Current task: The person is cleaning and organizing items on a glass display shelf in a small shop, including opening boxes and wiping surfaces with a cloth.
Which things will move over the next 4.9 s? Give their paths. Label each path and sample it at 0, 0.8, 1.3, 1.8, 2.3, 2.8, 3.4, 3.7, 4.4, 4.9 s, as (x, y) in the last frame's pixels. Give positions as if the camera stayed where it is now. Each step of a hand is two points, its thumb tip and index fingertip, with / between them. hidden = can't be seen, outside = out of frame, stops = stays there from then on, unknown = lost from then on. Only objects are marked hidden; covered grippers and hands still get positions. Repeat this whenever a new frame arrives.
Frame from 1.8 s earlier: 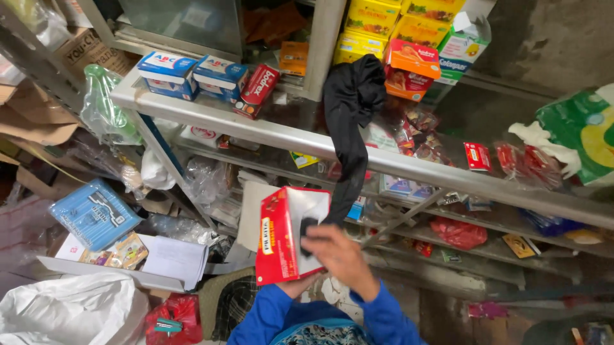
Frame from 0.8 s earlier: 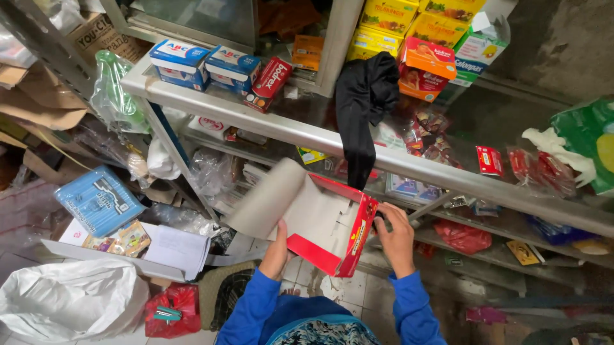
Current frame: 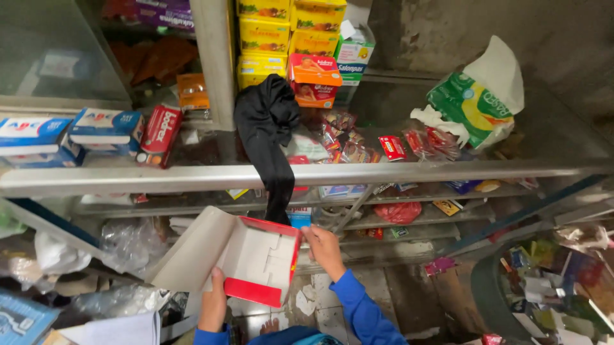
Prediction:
red Pilkita cardboard box: (255, 259) (330, 277) (401, 145) (391, 87) (397, 92) (417, 87) (400, 65) (395, 65) (390, 69) (390, 76)
left hand: (216, 269)/(224, 276) (300, 247)/(308, 237) (367, 117)/(371, 113) (377, 59)/(370, 55) (381, 58)/(374, 24) (391, 64)/(374, 57) (394, 91)/(388, 64) (383, 93)/(388, 76) (378, 84)/(385, 82) (375, 91)/(385, 88)
right hand: (305, 230)/(304, 244) (376, 269)/(372, 250) (447, 142)/(455, 110) (432, 27)/(435, 25) (442, 46)/(443, 28) (456, 14)/outside (427, 21)/(439, 11) (423, 23)/(433, 16) (412, 21)/(418, 26) (410, 23)/(417, 29)

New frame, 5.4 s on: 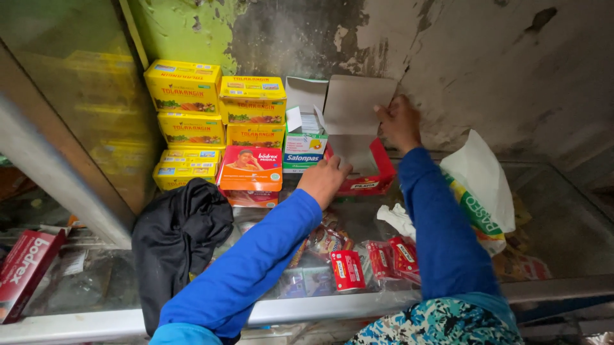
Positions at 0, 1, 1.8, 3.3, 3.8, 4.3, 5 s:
left hand: (337, 177)/(345, 169) (334, 178)/(342, 178) (336, 183)/(347, 180) (337, 177)/(345, 173) (331, 188)/(342, 181) (327, 189)/(337, 174) (253, 213)/(243, 178)
right hand: (378, 104)/(389, 110) (372, 108)/(381, 119) (381, 108)/(382, 107) (368, 115)/(382, 109) (372, 105)/(379, 111) (365, 114)/(382, 106) (374, 143)/(363, 102)

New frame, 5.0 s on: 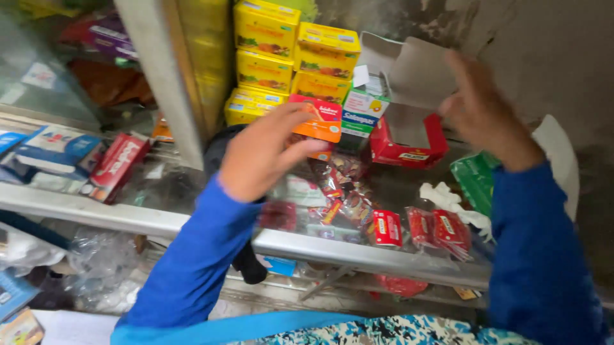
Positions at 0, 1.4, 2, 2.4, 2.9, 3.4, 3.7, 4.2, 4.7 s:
black cloth: (223, 158) (228, 189) (232, 197) (243, 201) (222, 203) (230, 194) (223, 196) (227, 194) (229, 191)
red Pilkita sachet: (387, 229) (387, 229) (387, 233) (296, 242) (220, 270) (237, 268) (250, 280) (244, 283) (235, 275)
left hand: (322, 151)/(315, 119) (245, 289)/(231, 297) (389, 256)/(379, 225) (267, 242)/(296, 224) (213, 269)/(228, 278) (207, 266)/(232, 265) (226, 276)/(233, 261) (221, 279)/(220, 279) (215, 272)/(218, 275)
right hand: (444, 110)/(444, 65) (296, 320)/(289, 312) (323, 328)/(323, 316) (352, 315)/(352, 286) (225, 299)/(228, 262) (271, 278)/(273, 249) (268, 283)/(276, 274) (261, 288)/(265, 263) (256, 303)/(268, 286)

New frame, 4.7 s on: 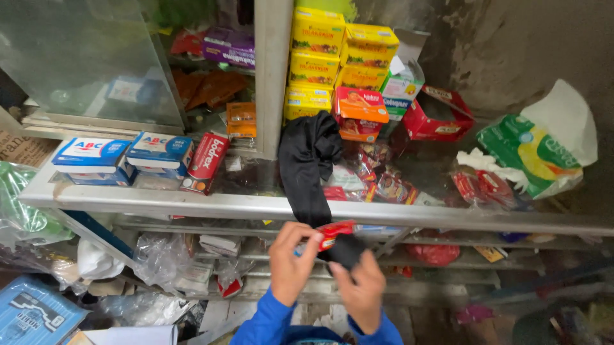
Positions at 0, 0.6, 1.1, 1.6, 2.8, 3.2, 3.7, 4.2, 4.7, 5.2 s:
red Pilkita sachet: (333, 234) (324, 234) (402, 246) (425, 193) (446, 134) (406, 185) (388, 184) (386, 187) (424, 152) (414, 130)
crumpled white tissue: (491, 166) (491, 166) (491, 166) (491, 166) (514, 110) (461, 134) (420, 182) (410, 180) (431, 127) (464, 139)
left hand: (314, 235)/(314, 238) (302, 233)/(302, 236) (395, 225)/(391, 228) (426, 177)/(420, 180) (442, 128)/(439, 130) (411, 173)/(410, 166) (388, 172)/(390, 170) (388, 173)/(389, 170) (425, 134)/(422, 131) (403, 125)/(399, 124)
right hand: (345, 261)/(351, 247) (331, 272)/(334, 267) (421, 249)/(413, 250) (503, 183)/(503, 170) (498, 118)/(517, 118) (462, 140)/(459, 125) (429, 179)/(418, 186) (418, 180)/(414, 185) (434, 136)/(422, 129) (472, 142)/(466, 126)

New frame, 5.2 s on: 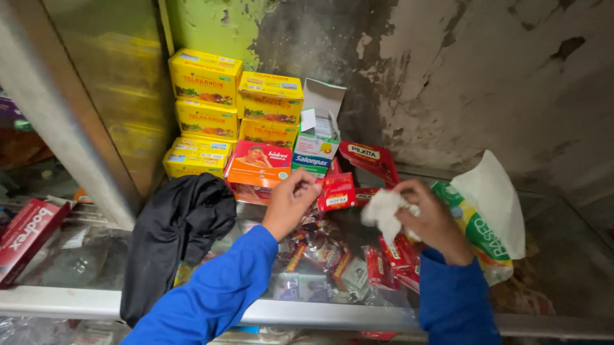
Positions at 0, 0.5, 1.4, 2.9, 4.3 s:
red Pilkita sachet: (337, 193) (348, 183) (366, 181) stops
crumpled white tissue: (385, 212) (393, 212) (387, 146) (390, 145) (396, 148)
left hand: (319, 188)/(317, 187) (341, 176)/(333, 171) (334, 162)/(336, 139) (324, 160)/(337, 131) (358, 200)/(349, 191)
right hand: (393, 217)/(388, 196) (396, 209)/(396, 162) (392, 137)/(393, 135) (388, 136)/(396, 130) (398, 142)/(395, 145)

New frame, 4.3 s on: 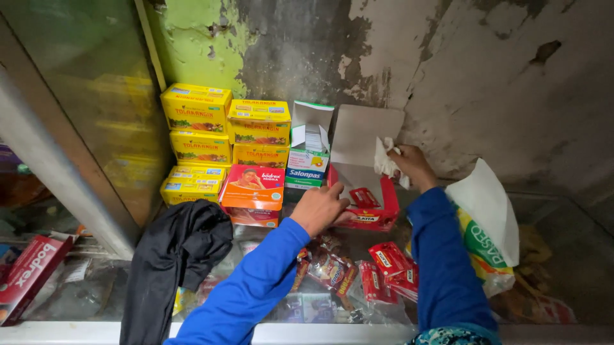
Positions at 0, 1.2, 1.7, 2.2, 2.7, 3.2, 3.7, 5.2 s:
crumpled white tissue: (387, 159) (387, 162) (405, 165) (453, 150) (444, 278) (439, 301) stops
red Pilkita sachet: (387, 258) (387, 258) (387, 258) (387, 258) (387, 258) (383, 254) (359, 267) outside
left hand: (353, 213)/(344, 205) (344, 212)/(343, 199) (344, 212)/(342, 199) (362, 202)/(353, 189) (371, 260)/(378, 243) (383, 259)/(381, 239) (356, 276)/(363, 240) outside
right hand: (390, 153)/(388, 156) (383, 152)/(390, 147) (398, 157)/(406, 148) (463, 155)/(468, 124) (446, 283)/(431, 261) (438, 317)/(445, 281) outside outside

